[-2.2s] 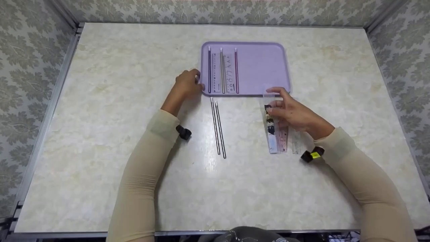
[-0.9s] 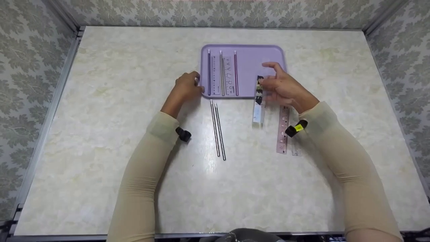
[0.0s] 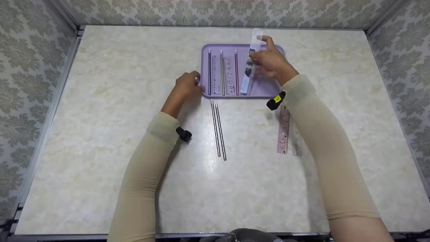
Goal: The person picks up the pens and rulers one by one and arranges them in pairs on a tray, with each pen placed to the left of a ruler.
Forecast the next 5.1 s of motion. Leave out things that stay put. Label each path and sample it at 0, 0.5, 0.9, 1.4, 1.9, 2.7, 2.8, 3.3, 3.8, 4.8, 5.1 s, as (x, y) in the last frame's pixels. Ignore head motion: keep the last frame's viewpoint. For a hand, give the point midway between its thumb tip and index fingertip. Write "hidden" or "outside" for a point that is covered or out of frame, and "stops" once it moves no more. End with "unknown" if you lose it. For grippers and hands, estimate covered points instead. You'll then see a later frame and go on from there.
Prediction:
cartoon-printed blue ruler: (251, 64) (247, 68) (244, 70) stops
right hand: (249, 46) (244, 50) (242, 54) (243, 56) (241, 62) (242, 65) (242, 65) (243, 62) (242, 61) (229, 79) (222, 90)

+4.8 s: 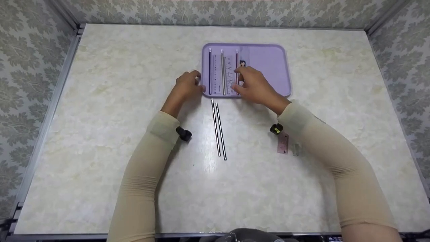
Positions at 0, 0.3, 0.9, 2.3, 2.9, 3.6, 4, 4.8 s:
dark striped pencil: (221, 132) (221, 132) (221, 132) (222, 126) (230, 125) (234, 124) (238, 121) (240, 120)
right hand: (229, 79) (223, 90) (214, 108) (217, 114) (226, 121) (235, 126) (238, 124) (236, 119)

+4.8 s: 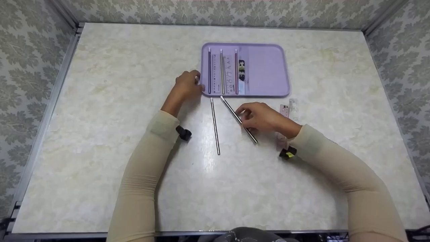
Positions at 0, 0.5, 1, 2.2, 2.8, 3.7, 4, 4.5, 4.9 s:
dark striped pencil: (239, 120) (241, 113) (247, 97) (256, 68) (254, 70) stops
right hand: (235, 119) (238, 112) (245, 97) (252, 68) (250, 71) (251, 72) (254, 73) (259, 75) (260, 82)

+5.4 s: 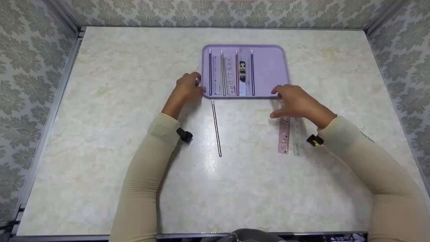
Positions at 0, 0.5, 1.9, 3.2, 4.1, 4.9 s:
pink ruler: (284, 129) (284, 129) (284, 128) (282, 123) (279, 115) (279, 86)
right hand: (268, 104) (275, 115) (276, 119) (276, 116) (274, 108) (274, 82)

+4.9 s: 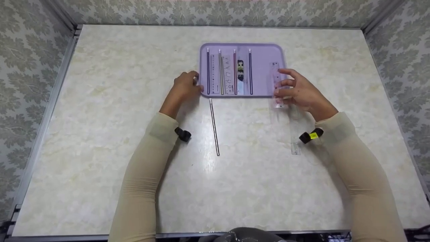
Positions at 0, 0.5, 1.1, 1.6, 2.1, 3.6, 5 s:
pink ruler: (277, 85) (270, 73) (264, 70) (261, 71) (259, 73) stops
right hand: (272, 81) (265, 69) (259, 66) (255, 67) (255, 70) (258, 72) (210, 115)

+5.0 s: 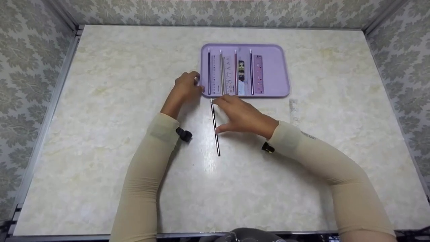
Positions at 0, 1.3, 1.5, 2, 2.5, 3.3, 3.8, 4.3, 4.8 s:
copper-red striped pencil: (215, 127) (217, 133) (216, 135) (222, 135) (222, 135) (224, 130) (225, 128) (235, 116) (252, 96)
right hand: (211, 115) (207, 123) (207, 123) (208, 121) (215, 128) (215, 124) (216, 120) (227, 108) (247, 87)

